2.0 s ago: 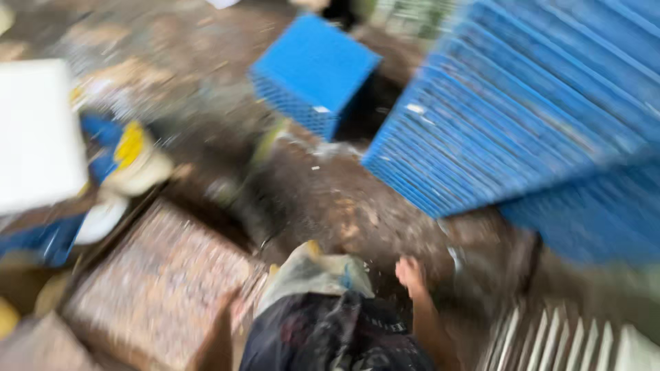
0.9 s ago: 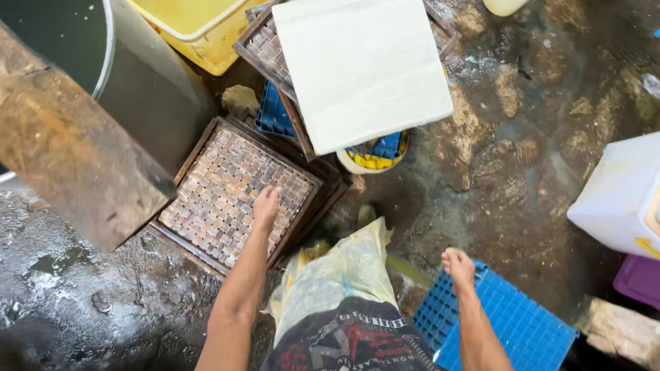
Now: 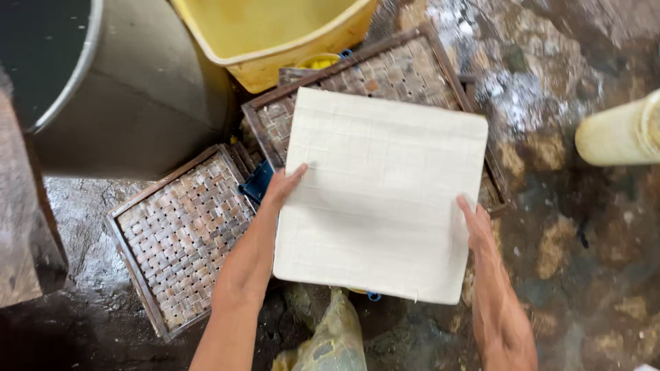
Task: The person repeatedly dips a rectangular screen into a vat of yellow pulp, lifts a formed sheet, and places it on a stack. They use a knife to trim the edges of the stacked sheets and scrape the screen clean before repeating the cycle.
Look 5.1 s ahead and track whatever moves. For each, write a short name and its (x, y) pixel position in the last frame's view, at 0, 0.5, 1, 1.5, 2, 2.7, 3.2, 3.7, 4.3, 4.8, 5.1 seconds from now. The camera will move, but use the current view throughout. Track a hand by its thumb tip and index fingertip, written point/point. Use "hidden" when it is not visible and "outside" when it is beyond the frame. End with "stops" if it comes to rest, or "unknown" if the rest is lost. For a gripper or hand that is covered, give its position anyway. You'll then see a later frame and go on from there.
white square slab on board: (379, 194) (277, 348) outside outside outside outside outside outside outside outside outside
left hand: (308, 163)/(299, 168) (206, 331)/(207, 327) outside outside outside outside outside outside outside outside outside
right hand: (457, 195)/(458, 196) (375, 277)/(384, 275) outside/(176, 355) outside outside outside outside outside outside outside outside

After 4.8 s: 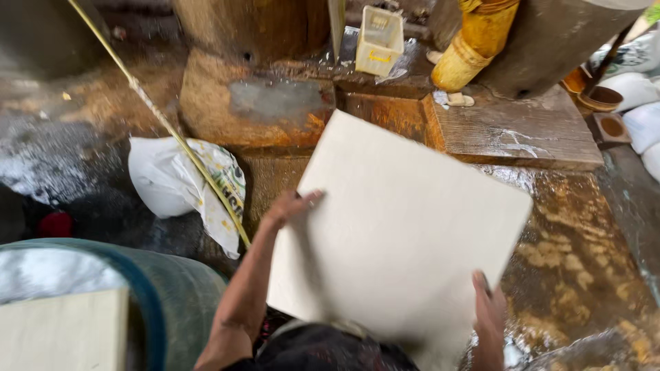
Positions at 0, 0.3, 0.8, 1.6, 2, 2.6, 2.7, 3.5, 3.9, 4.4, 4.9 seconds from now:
white square slab on board: (394, 242) (350, 146) (285, 36) outside outside outside stops
left hand: (324, 195)/(315, 199) (272, 123)/(260, 140) (214, 14)/(211, 40) outside outside outside outside outside outside outside outside
right hand: (477, 271)/(483, 278) (422, 131)/(427, 134) (344, 13)/(348, 25) outside outside outside outside outside outside outside outside

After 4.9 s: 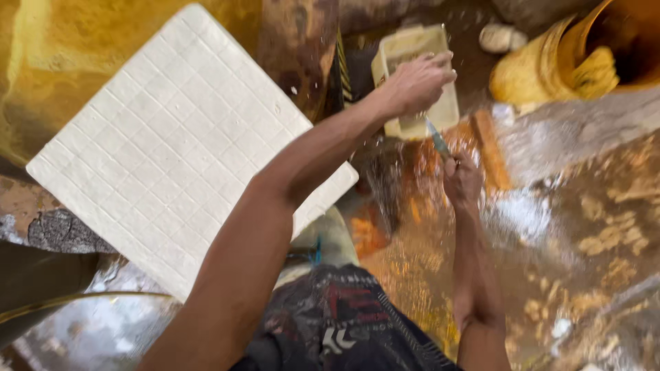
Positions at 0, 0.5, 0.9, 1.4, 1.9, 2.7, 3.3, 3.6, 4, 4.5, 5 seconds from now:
knife with wooden handle: (439, 143) (297, 127) (75, 248) (57, 225) (135, 285) (252, 331) (266, 295) (298, 260) (346, 216) (391, 176) (516, 152)
clump of white trimmings: hidden hidden hidden hidden hidden (253, 286) (265, 269) (285, 245) (319, 209) (357, 180) (423, 93)
left hand: (440, 85)/(450, 78) (68, 185)/(44, 178) (49, 166)/(59, 159) (60, 165)/(72, 166) (134, 223)/(144, 231) (225, 304)/(230, 301) (240, 290)/(245, 281) (265, 262)/(272, 256) (303, 223)/(309, 217) (345, 189)/(350, 183) (394, 139)/(386, 147)
right hand: (448, 152)/(448, 155) (309, 146)/(289, 143) (82, 248)/(98, 250) (55, 226)/(79, 228) (131, 287)/(154, 281) (268, 330)/(268, 314) (275, 291)/(277, 277) (308, 257)/(308, 246) (358, 212)/(355, 203) (402, 172)/(393, 164) (520, 170)/(517, 154)

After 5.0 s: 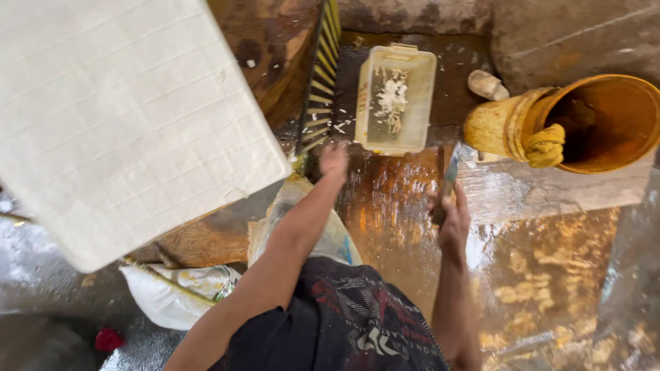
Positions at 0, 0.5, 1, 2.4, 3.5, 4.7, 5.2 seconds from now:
knife with wooden handle: (450, 180) (425, 257) (406, 238) (269, 129) outside outside (287, 209)
slatted metal cutting grid: (322, 82) (321, 77) (298, 170) (123, 121) (139, 114) (153, 119) (159, 122)
left hand: (346, 134)/(338, 140) (315, 145)/(310, 154) (297, 189)/(291, 185) outside (39, 195)/(50, 194) (58, 208)/(46, 199) (64, 208)/(53, 196)
right hand: (448, 199)/(451, 183) (434, 247)/(426, 241) (406, 229)/(400, 223) (266, 134)/(273, 129) outside outside (266, 192)/(270, 199)

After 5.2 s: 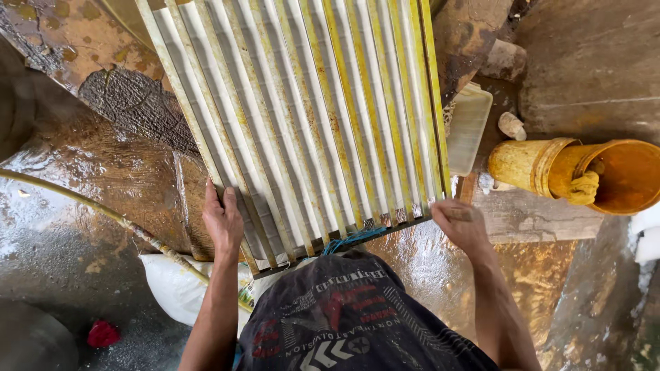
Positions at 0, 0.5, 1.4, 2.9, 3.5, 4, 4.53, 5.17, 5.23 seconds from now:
knife with wooden handle: (452, 211) (429, 156) (376, 29) (319, 5) (318, 29) (360, 231) (296, 102) (251, 62) (245, 57)
left hand: (229, 186)/(208, 172) (226, 188)/(204, 176) (242, 217)/(225, 203) (248, 222)/(222, 200) (251, 228)/(224, 198) stops

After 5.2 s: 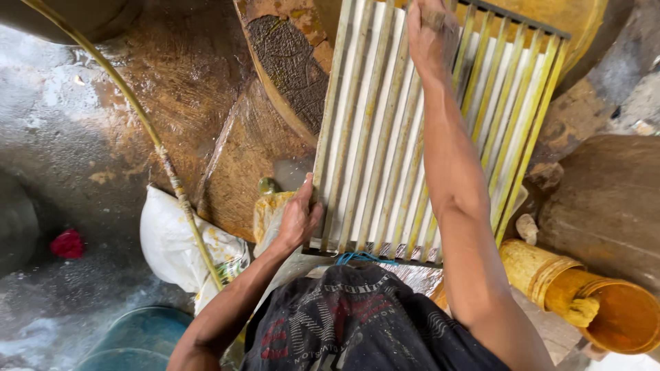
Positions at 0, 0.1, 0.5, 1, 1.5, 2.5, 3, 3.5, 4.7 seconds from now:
knife with wooden handle: (428, 65) (427, 59) (416, 145) (370, 238) (384, 248) (405, 264) (564, 210) (524, 156) (492, 164)
slatted metal cutting grid: (428, 129) (430, 131) (430, 130) (428, 134) (431, 133) (423, 149) (460, 126) (407, 139) (407, 151)
left hand: (318, 201)/(310, 166) (319, 202)/(311, 167) (320, 202)/(314, 166) (324, 202)/(315, 164) (324, 201)/(314, 164) outside (278, 104)/(269, 122) (269, 169)/(263, 184) (398, 232)/(401, 231)

